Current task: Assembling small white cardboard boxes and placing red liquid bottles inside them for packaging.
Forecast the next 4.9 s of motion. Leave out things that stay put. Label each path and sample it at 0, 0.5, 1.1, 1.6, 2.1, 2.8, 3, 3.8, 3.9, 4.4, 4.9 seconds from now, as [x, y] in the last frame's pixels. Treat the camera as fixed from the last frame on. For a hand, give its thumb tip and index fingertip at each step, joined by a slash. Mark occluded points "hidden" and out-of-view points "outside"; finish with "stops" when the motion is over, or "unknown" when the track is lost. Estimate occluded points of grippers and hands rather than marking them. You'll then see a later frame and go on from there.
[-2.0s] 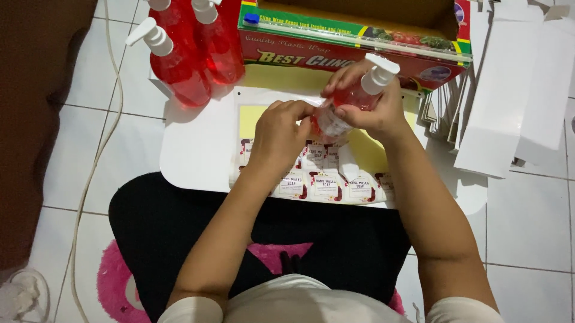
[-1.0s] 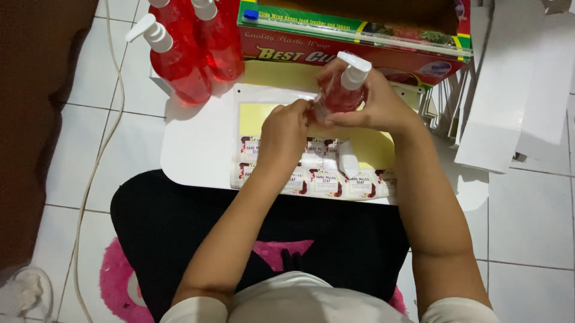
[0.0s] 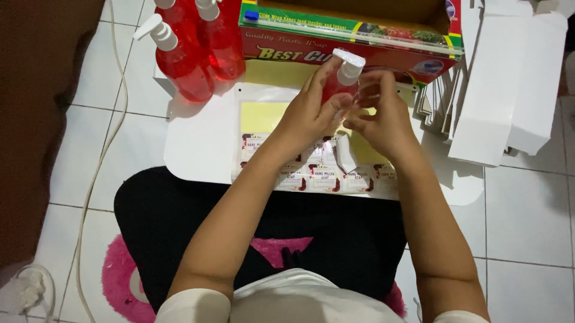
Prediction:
pump bottle of red liquid: [340, 90] [340, 95] [336, 98] [334, 101] [336, 100] [339, 98] [333, 82] [213, 98] [213, 99] [208, 96] [208, 91]
left hand: [346, 96]/[339, 59] [350, 125]/[333, 63] [340, 128]/[326, 78] [331, 134]/[324, 85] [318, 136]/[314, 91] [342, 105]/[326, 66] [335, 107]/[309, 47] [223, 111]/[187, 73] [223, 112]/[189, 74] [220, 122]/[173, 84] [318, 149]/[330, 142]
right hand: [349, 123]/[364, 80] [343, 125]/[353, 92] [354, 127]/[352, 99] [322, 119]/[342, 68] [323, 116]/[343, 70] [337, 122]/[355, 60] [326, 119]/[340, 41] [222, 122]/[217, 76] [220, 122]/[215, 74] [209, 119]/[212, 60] [335, 137]/[341, 128]

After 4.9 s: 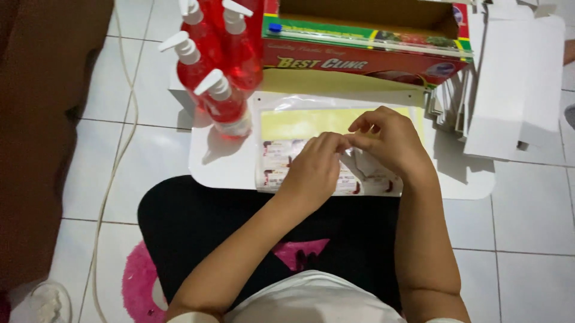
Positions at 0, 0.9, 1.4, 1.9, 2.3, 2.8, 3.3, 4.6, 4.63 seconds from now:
flat white cardboard box: [516, 83] [516, 83] [516, 83] [516, 83] [516, 83] [516, 83] [516, 83] [500, 79] [502, 79]
left hand: [335, 156]/[347, 149] [358, 158]/[375, 154] [365, 163]/[364, 160] [373, 168]/[364, 159] [368, 168]/[365, 158] [373, 160]/[375, 146] [380, 145]/[376, 139] [480, 115]/[490, 84] [481, 113]/[496, 82]
right hand: [349, 143]/[354, 133] [385, 148]/[379, 142] [390, 140]/[385, 137] [389, 153]/[384, 141] [388, 157]/[382, 137] [390, 160]/[384, 137] [394, 154]/[390, 138] [503, 104]/[522, 93] [505, 103]/[524, 93]

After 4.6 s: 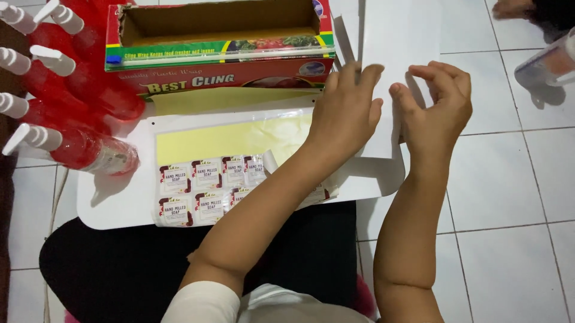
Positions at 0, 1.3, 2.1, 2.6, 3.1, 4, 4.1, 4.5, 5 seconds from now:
flat white cardboard box: [400, 58] [222, 128] [222, 138] [227, 146] [226, 142] [217, 126] [218, 126] [222, 124] [231, 124]
left hand: [375, 103]/[377, 68] [203, 145]/[200, 144] [213, 148]/[206, 149] [220, 157]/[227, 157] [201, 149]/[213, 161] [204, 147]/[207, 154] [206, 148]/[211, 152] [208, 146]/[213, 154] [208, 145]/[216, 152]
right hand: [396, 87]/[409, 74] [274, 181]/[244, 110] [253, 148]/[237, 86] [230, 165]/[223, 90] [240, 134]/[242, 110] [237, 172]/[239, 157] [238, 170]/[241, 156] [246, 174]/[239, 143] [250, 111]/[246, 100]

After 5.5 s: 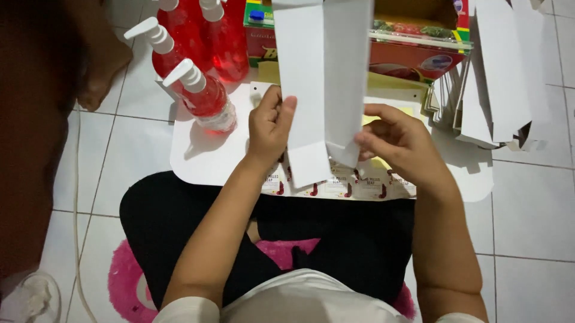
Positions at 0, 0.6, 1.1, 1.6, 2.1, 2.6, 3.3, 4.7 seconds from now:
flat white cardboard box: [323, 81] [342, 70] [348, 62] [350, 57] [325, 176] [312, 159] [314, 175] [311, 172]
left hand: [291, 97]/[291, 113] [314, 119]/[302, 81] [308, 145]/[302, 105] [303, 128]/[301, 107] [281, 121]/[294, 101] [289, 108]/[276, 61] [277, 128]/[298, 118] [292, 142]/[298, 136]
right hand: [360, 138]/[356, 109] [358, 137]/[367, 102] [363, 122]/[374, 98] [357, 120]/[369, 91] [342, 135]/[342, 126] [345, 128]/[350, 77] [334, 131]/[329, 121] [330, 132]/[325, 129]

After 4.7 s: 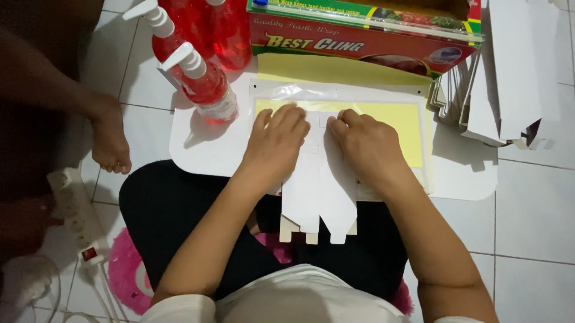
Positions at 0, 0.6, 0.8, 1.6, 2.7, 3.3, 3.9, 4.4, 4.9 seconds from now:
flat white cardboard box: [318, 169] [319, 167] [320, 167] [319, 171] [320, 164] [319, 161] [319, 163] [319, 165] [308, 153]
left hand: [300, 136]/[306, 131] [292, 141]/[309, 124] [291, 142]/[309, 119] [293, 145]/[308, 107] [298, 83]/[304, 83] [293, 89]/[302, 76] [293, 89]/[297, 83] [288, 81]/[290, 84] [295, 92]/[289, 65]
right hand: [339, 127]/[334, 124] [344, 139]/[324, 119] [338, 142]/[326, 113] [335, 123]/[338, 118] [328, 93]/[328, 80] [328, 87]/[328, 75] [321, 96]/[321, 80] [321, 95]/[318, 80] [337, 67]/[333, 59]

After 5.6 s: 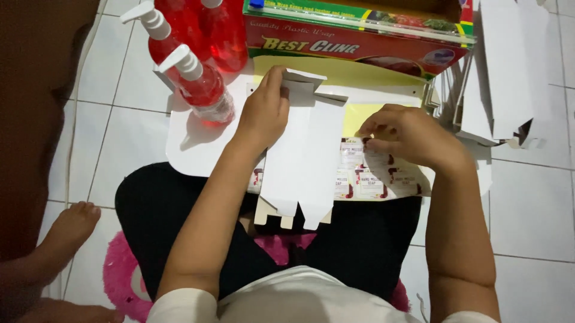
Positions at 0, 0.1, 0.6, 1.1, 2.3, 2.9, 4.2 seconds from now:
flat white cardboard box: [304, 151] [301, 154] [297, 151] [332, 66] [308, 139] [317, 144] [313, 138]
left hand: [281, 93]/[287, 73] [279, 96]/[288, 77] [281, 89]/[280, 62] [262, 109]/[270, 56] [289, 86]/[286, 70] [295, 95]/[291, 92] [305, 101]/[293, 97]
right hand: [372, 149]/[369, 135] [375, 151]/[369, 140] [354, 139]/[346, 115] [363, 103]/[361, 102] [330, 93]/[337, 79] [330, 101]/[333, 89] [329, 99]/[333, 71]

